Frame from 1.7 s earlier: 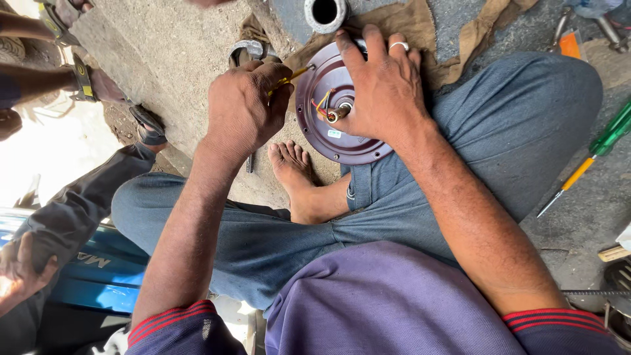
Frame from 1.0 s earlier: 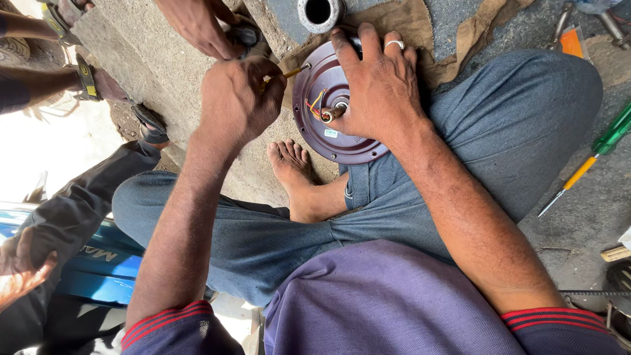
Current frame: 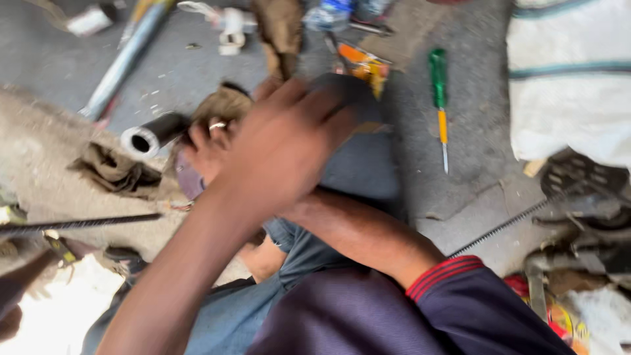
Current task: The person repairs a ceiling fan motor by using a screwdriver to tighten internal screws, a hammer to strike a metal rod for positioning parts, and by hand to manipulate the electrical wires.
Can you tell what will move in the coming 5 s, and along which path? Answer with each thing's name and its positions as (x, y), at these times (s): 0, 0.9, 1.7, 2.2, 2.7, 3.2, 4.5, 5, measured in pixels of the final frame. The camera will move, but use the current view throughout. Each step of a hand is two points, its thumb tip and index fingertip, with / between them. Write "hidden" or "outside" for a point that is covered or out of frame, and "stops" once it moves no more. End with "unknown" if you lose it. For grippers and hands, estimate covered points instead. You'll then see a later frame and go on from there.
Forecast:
maroon ceiling fan motor: (210, 170) (222, 180) (224, 181) (228, 181) (226, 180) (224, 178) (224, 176) (220, 171)
green-handled screwdriver with yellow shaft: (441, 111) (95, 297) (148, 243) (147, 243) (134, 225) (127, 219) (131, 203) (158, 262)
left hand: (323, 149)/(338, 130) (92, 340)/(63, 315) (130, 276)/(118, 264) (125, 271)/(120, 266) (112, 243)/(95, 249) (96, 234)/(102, 227) (123, 245)/(103, 240) (150, 310)/(129, 296)
right hand: (202, 176)/(192, 146) (209, 204)/(181, 142) (219, 200)/(178, 143) (219, 204)/(182, 144) unknown

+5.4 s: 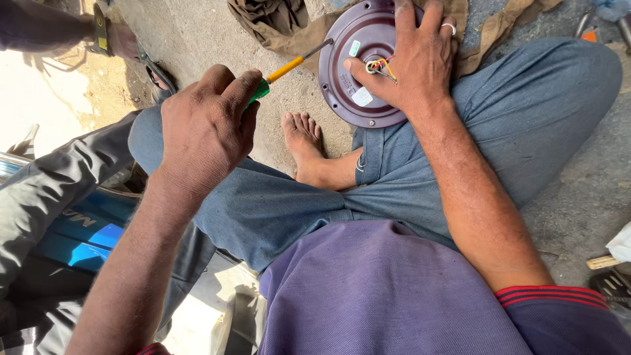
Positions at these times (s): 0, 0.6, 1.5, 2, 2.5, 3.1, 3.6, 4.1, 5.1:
maroon ceiling fan motor: (377, 65) (375, 58) (381, 63) (384, 55) (390, 59) (383, 57) (396, 50) (395, 52) (388, 51)
green-handled screwdriver with yellow shaft: (273, 77) (282, 36) (286, 45) (285, 25) (288, 26) (269, 83) (279, 78) (277, 75) (290, 47)
left hand: (256, 103)/(257, 74) (275, 25)/(269, 21) (268, 49)/(245, 46) (273, 16)/(253, 20) (267, 42)/(257, 37) (251, 107)/(255, 84) (263, 100)/(261, 75) (266, 91)/(257, 79) (279, 48)/(258, 52)
right hand: (357, 65)/(405, 0) (351, 66)/outside (347, 64)/outside (344, 55)/outside (354, 65)/outside (356, 56)/outside (373, 50)/outside (379, 54)/outside (360, 54)/outside

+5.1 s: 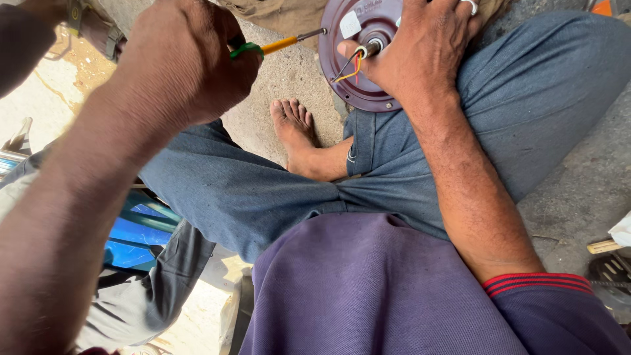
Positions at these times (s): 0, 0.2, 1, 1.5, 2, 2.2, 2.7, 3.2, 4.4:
maroon ceiling fan motor: (377, 47) (376, 47) (389, 39) (392, 47) (383, 47) (378, 40) (375, 41) (377, 36) (379, 49)
green-handled screwdriver with yellow shaft: (267, 48) (270, 49) (295, 35) (232, 8) (274, 6) (274, 16) stops
left hand: (253, 53)/(231, 57) (251, 55)/(238, 58) (262, 57)/(246, 65) (236, 38)/(224, 33) (301, 28)/(292, 19) (332, 38)/(323, 25) (331, 44)/(320, 16) (330, 31)/(323, 2) outside
right hand: (346, 51)/outside (347, 52)/outside (352, 45)/outside (342, 42)/(369, 11) outside outside outside/(365, 55) outside/(378, 42) outside/(472, 16)

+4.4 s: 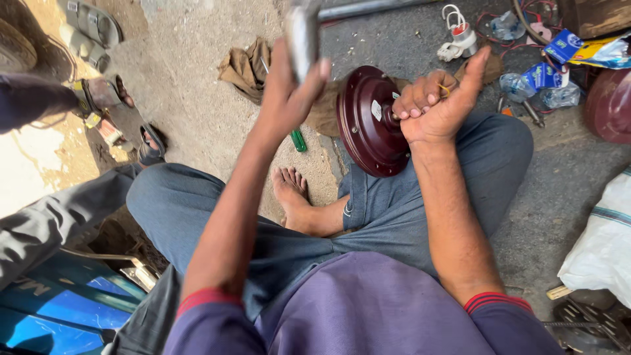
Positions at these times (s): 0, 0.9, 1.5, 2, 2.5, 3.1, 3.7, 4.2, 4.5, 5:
maroon ceiling fan motor: (381, 120) (425, 161) (484, 183) (487, 185) (484, 184) (480, 175) (451, 149) (370, 108) (372, 107) (366, 108)
green-handled screwdriver with yellow shaft: (287, 116) (287, 116) (287, 116) (287, 116) (287, 116) (287, 116) (287, 116) (276, 105) (282, 147) (321, 182)
hollow steel cylinder: (303, 41) (338, 130) (403, 164) (408, 167) (408, 166) (378, 85) (390, 34) stops
left hand: (325, 68)/(307, 47) (371, 150)/(357, 122) (424, 196)/(411, 165) (431, 201)/(418, 166) (431, 203)/(419, 164) (375, 104)/(361, 82) (366, 35)/(358, 23) (286, 121)/(279, 116) (267, 180)/(264, 156) (302, 205)/(299, 188)
right hand: (495, 60)/(442, 103) (556, 148)/(471, 176) (483, 218)/(504, 193) (488, 208)/(531, 181) (484, 210)/(520, 194) (465, 197)/(513, 166) (439, 149)/(480, 96) (357, 95)/(395, 62) (356, 93)/(402, 61) (345, 98)/(396, 68)

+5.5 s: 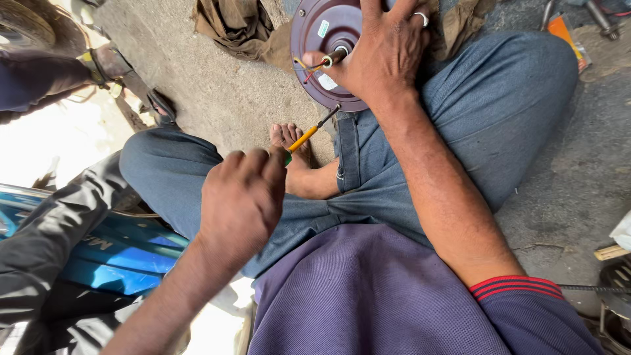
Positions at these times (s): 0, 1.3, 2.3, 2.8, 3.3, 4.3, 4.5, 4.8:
maroon ceiling fan motor: (347, 51) (342, 48) (339, 34) (343, 35) (343, 34) (341, 28) (348, 25) (341, 27)
green-handled screwdriver with yellow shaft: (294, 147) (235, 60) (291, 76) (244, 132) (246, 123) (271, 97) (283, 102) (235, 65)
left hand: (277, 180)/(275, 152) (261, 97)/(244, 88) (329, 98)/(309, 97) (240, 161)/(233, 137) (234, 163)/(237, 128) (263, 131)/(259, 98) (272, 132)/(267, 109) (249, 90)/(240, 84)
right hand: (312, 59)/outside (332, 64)/(321, 41) (373, 69)/outside (350, 65)/outside (344, 63)/outside (339, 76)/outside (344, 64)/outside (339, 36)/(329, 19)

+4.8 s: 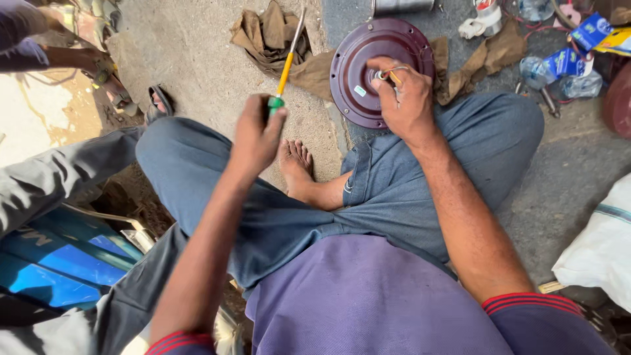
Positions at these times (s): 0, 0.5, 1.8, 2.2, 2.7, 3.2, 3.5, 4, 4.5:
maroon ceiling fan motor: (382, 74) (377, 72) (376, 84) (373, 81) (378, 75) (394, 82) (374, 104) (390, 80) (365, 91)
green-handled screwdriver with yellow shaft: (283, 82) (326, 83) (300, 108) (305, 88) (276, 67) (291, 67) (282, 70) stops
left hand: (285, 107)/(276, 101) (340, 107)/(327, 102) (286, 126)/(274, 122) (290, 97)/(270, 100) (258, 82)/(256, 69) (302, 96)/(285, 80) (349, 42)/(355, 64) (328, 177)/(333, 167) (299, 139)/(309, 131)
right hand: (378, 80)/(374, 65) (360, 97)/(420, 37) (356, 112)/(383, 37) (355, 109)/(383, 33) (357, 97)/(392, 24) (392, 51)/(391, 81) (396, 106)/(389, 126) (415, 47)/(396, 76) (417, 49)/(385, 88)

